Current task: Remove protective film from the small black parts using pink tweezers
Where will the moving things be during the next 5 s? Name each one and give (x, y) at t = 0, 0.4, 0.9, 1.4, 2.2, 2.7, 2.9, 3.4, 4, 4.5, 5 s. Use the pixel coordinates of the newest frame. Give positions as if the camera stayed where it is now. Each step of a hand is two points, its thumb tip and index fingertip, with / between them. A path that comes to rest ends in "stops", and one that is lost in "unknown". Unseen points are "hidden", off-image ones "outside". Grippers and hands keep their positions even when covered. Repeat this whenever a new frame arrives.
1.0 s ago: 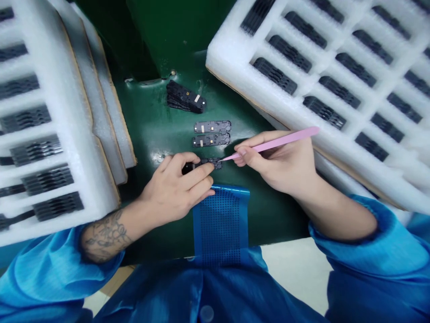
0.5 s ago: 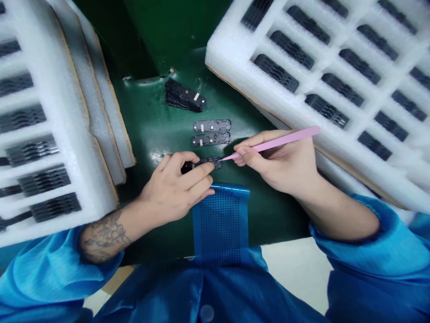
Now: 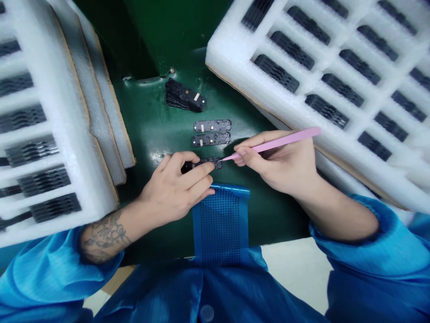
pink tweezers: (271, 144) (270, 145) (277, 142) (279, 156) (272, 166) (258, 175) (256, 176) (253, 158) (255, 155) (256, 154) (270, 143)
left hand: (211, 189)/(207, 179) (213, 188)/(208, 179) (215, 188)/(207, 180) (213, 189)/(203, 178) (206, 179)/(200, 155) (196, 164)/(197, 167) (194, 165)/(195, 169) (193, 164)/(194, 170) (197, 165)/(198, 170) (198, 165)/(199, 170) (199, 168)/(202, 168)
right hand: (236, 152)/(235, 153) (234, 152)/(235, 155) (242, 146)/(244, 151) (243, 159)/(238, 153) (263, 168)/(233, 161) (242, 179)/(217, 174) (241, 178)/(214, 172) (231, 173)/(230, 156) (226, 164)/(226, 156) (226, 163)/(226, 156) (237, 149)/(236, 152)

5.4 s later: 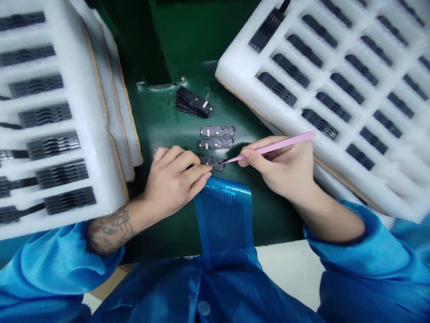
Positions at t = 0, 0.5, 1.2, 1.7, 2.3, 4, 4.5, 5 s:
pink tweezers: (270, 148) (270, 148) (273, 149) (240, 168) (259, 161) (242, 145) (283, 166) (260, 165)
blue film sheet: (225, 223) (225, 223) (225, 223) (225, 223) (225, 223) (236, 221) (230, 216) (234, 214)
small black part: (211, 163) (211, 163) (211, 163) (214, 168) (225, 163) hidden hidden hidden
left hand: (207, 173)/(210, 169) (207, 173)/(210, 169) (209, 174)/(219, 165) (210, 176)/(205, 169) (205, 171)/(204, 170) (213, 183)/(228, 173) (213, 184)/(212, 174) (216, 185)/(209, 178)
right hand: (239, 150)/(241, 153) (236, 154)/(240, 154) (239, 154)/(243, 154) (224, 177)/(226, 175) (239, 173)/(245, 173) (237, 157)/(227, 157) (252, 175)/(244, 163) (225, 178)/(227, 169)

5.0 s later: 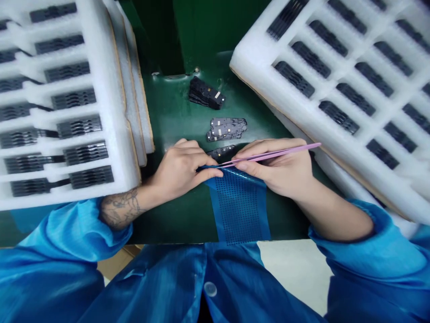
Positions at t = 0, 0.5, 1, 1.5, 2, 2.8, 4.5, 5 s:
pink tweezers: (270, 155) (267, 156) (267, 155) (268, 155) (267, 155) (291, 137) (248, 161) (236, 122)
stack of small black parts: (227, 128) (227, 128) (227, 128) (227, 128) (227, 128) (227, 128) (227, 128) (222, 117)
right hand: (233, 167)/(235, 158) (231, 165)/(231, 159) (231, 165)/(232, 159) (232, 165)/(232, 160) (232, 165)/(233, 161) (250, 141)/(252, 143) (235, 165)/(232, 161) (232, 119)/(220, 120)

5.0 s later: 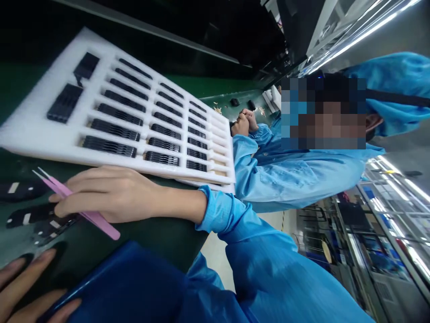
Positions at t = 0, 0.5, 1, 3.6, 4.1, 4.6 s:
pink tweezers: (79, 205) (88, 224) (102, 228) (84, 195) (103, 220) (101, 209)
stack of small black parts: (42, 220) (47, 230) (65, 228) (50, 204) hidden hidden
right hand: (66, 211)/(50, 215) (78, 240)/(64, 242) (87, 242)/(85, 245) (72, 196)/(67, 205) (93, 216)/(82, 225) (95, 209)/(88, 219)

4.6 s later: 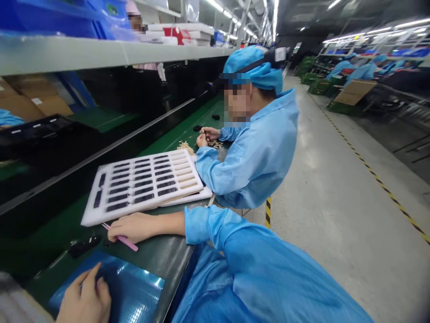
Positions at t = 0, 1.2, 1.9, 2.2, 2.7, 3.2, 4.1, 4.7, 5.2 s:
pink tweezers: (121, 237) (125, 239) (140, 234) (133, 274) (129, 272) (119, 277) (128, 272) (119, 263) (110, 251)
blue film sheet: hidden (136, 304) (136, 304) (140, 300) (135, 292) (129, 294) (143, 288) (139, 294) (139, 294)
stack of small black parts: hidden (115, 248) (103, 276) hidden hidden hidden hidden (94, 278) (94, 276)
right hand: (118, 237)/(116, 242) (119, 249)/(122, 245) (124, 248)/(127, 245) (130, 297)/(127, 285) (124, 294)/(122, 282) (115, 301)/(114, 288) (122, 290)/(119, 284) (91, 295)/(110, 272) (103, 276)/(111, 256)

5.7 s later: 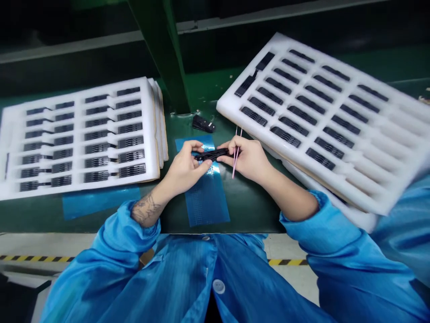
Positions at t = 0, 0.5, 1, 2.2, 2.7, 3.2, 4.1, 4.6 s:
pink tweezers: (236, 153) (234, 154) (229, 155) (239, 161) (257, 150) (260, 150) (243, 153) (252, 140)
blue film sheet: (204, 185) (204, 185) (201, 180) (219, 189) (214, 189) (226, 185) (216, 186) (220, 189)
stack of small black parts: (212, 154) (213, 158) (196, 139) (205, 147) (205, 146) (207, 148) (208, 151) (210, 154)
left hand: (208, 161)/(203, 147) (208, 166)/(211, 152) (193, 148)/(192, 141) (201, 154)/(206, 155) (213, 164)/(217, 154) unknown
right hand: (217, 160)/(232, 156) (217, 163)/(230, 159) (216, 165)/(226, 159) (223, 175)/(232, 167) (251, 150)/(228, 147) (231, 161)/(228, 153) (219, 161)/(221, 157) (228, 143)/(231, 145)

